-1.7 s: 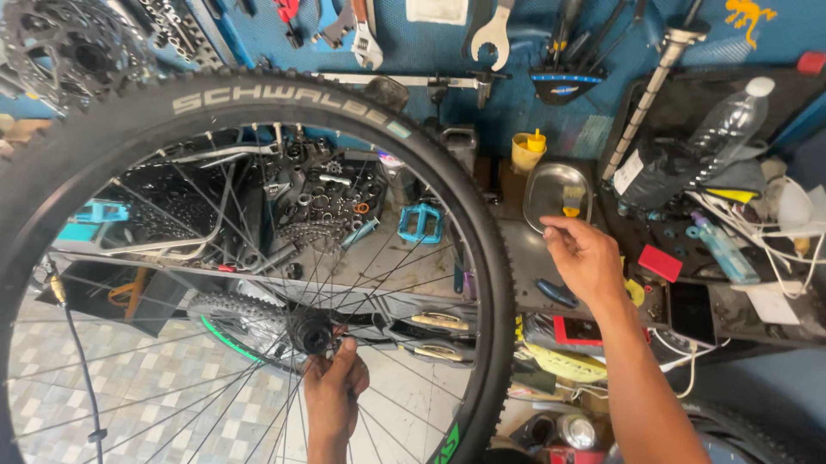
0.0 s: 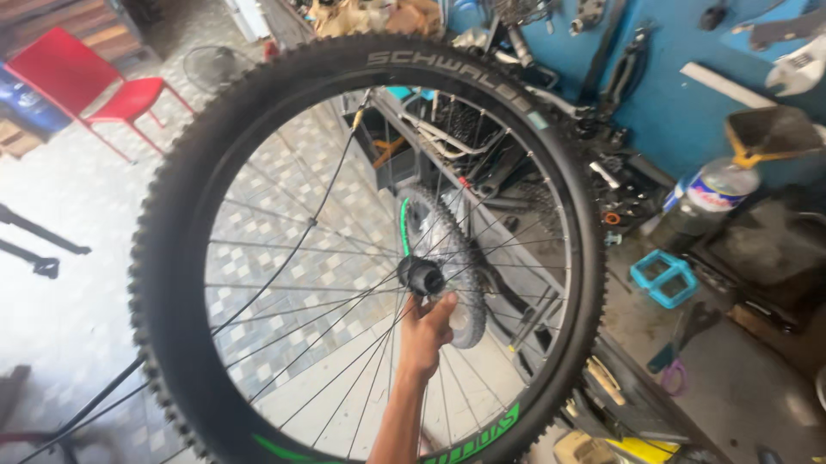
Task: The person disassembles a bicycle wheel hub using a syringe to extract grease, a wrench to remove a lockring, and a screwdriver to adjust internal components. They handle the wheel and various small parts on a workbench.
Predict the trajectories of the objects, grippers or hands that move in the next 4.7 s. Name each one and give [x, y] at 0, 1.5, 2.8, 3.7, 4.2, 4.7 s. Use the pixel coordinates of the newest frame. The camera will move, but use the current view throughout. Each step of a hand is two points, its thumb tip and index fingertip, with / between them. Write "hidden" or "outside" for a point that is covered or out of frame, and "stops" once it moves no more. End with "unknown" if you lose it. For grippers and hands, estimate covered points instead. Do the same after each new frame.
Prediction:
bicycle wheel with black tire and green decals: [381, 264] [400, 267] [401, 270] [402, 270] [373, 276] [322, 313]
screwdriver with yellow and black handle: hidden [540, 297] [530, 298] [605, 312] [538, 351] [533, 349]
left hand: [452, 298]/[441, 291] [484, 293]/[459, 284] [487, 296]/[465, 286] [468, 297]/[455, 286] [378, 336]/[387, 305] [332, 389]/[345, 342]

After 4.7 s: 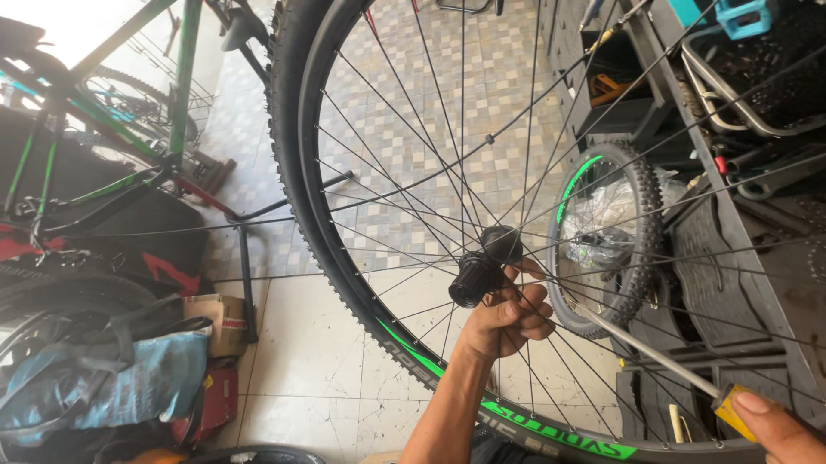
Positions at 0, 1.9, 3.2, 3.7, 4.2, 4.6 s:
bicycle wheel with black tire and green decals: [529, 232] [458, 208] [551, 198] [552, 207] [420, 240] [461, 195]
screwdriver with yellow and black handle: [710, 391] outside outside stops
small black hub end cap: hidden hidden hidden hidden [525, 266] [531, 240]
left hand: [509, 308]/[533, 271] [505, 275]/[511, 254] [587, 269]/[586, 258] [529, 193]/[543, 211] [411, 221]/[455, 240] [236, 277]/[232, 283]
right hand: [731, 387]/[716, 357] outside outside outside [507, 263]/[516, 267] [512, 236]/[522, 237]

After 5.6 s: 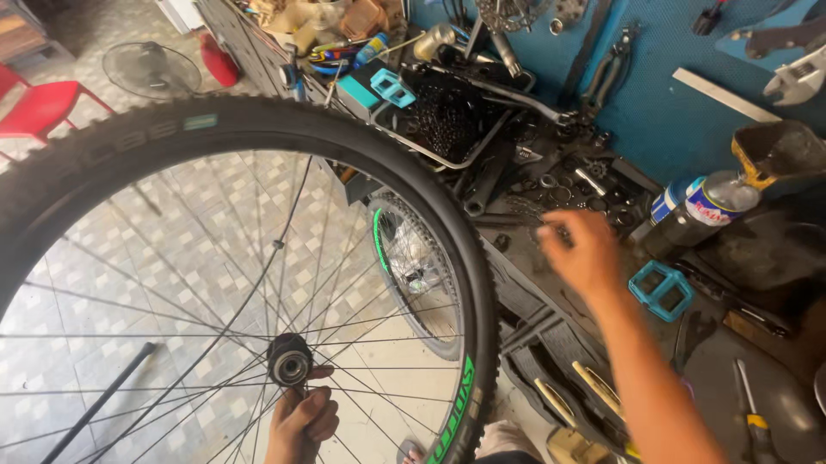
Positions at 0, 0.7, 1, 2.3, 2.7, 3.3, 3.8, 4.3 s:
bicycle wheel with black tire and green decals: [239, 342] [232, 321] [259, 316] [258, 360] stops
light blue grease syringe: [579, 246] [547, 217] [408, 366] [315, 437] [311, 446] [303, 451] [299, 454] [290, 458]
left hand: [318, 396]/[328, 370] [319, 373]/[318, 349] [334, 371]/[325, 348] [333, 408]/[330, 386] [336, 409]/[332, 384] stops
right hand: [541, 241]/[545, 225] [545, 231]/[559, 220] [418, 395]/[433, 351] [329, 407]/[310, 403] [325, 421]/[310, 406] [316, 421]/[302, 412] [312, 420]/[297, 417] [312, 428]/[294, 426]

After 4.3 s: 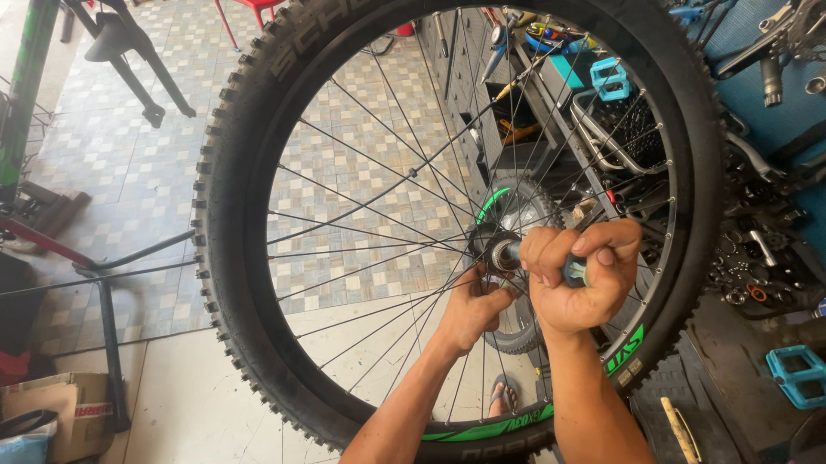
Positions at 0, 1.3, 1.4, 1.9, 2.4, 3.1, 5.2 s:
bicycle wheel with black tire and green decals: [462, 222] [462, 224] [462, 224] [461, 224] [458, 224] [464, 223] [481, 222]
right hand: [598, 250]/[586, 242] [592, 254]/[579, 248] [593, 254]/[580, 248] [600, 250]/[585, 247] [606, 247]/[590, 243] [592, 253]/[576, 245] [749, 412]/[778, 379]

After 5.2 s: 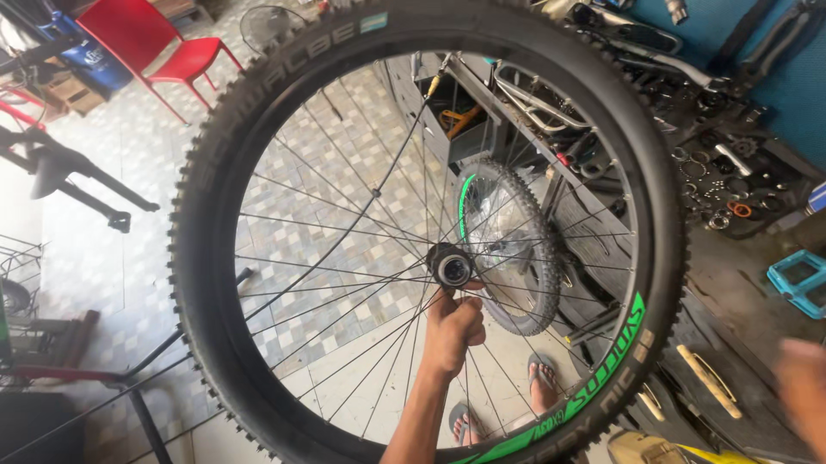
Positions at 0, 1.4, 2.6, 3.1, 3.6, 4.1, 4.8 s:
bicycle wheel with black tire and green decals: [432, 245] [410, 257] [407, 257] [409, 257] [382, 253] [401, 248] [418, 200]
left hand: [478, 304]/[474, 286] [470, 320]/[468, 295] [468, 316]/[462, 291] [469, 317]/[467, 296] [465, 327]/[465, 311] [471, 307]/[475, 293] [479, 243]/[476, 231]
right hand: [750, 359]/[765, 322] [473, 332]/[449, 295] [482, 327]/[442, 294] [470, 337]/[452, 287] [457, 376]/[444, 304] [569, 308]/[561, 275] [758, 235]/[769, 221]

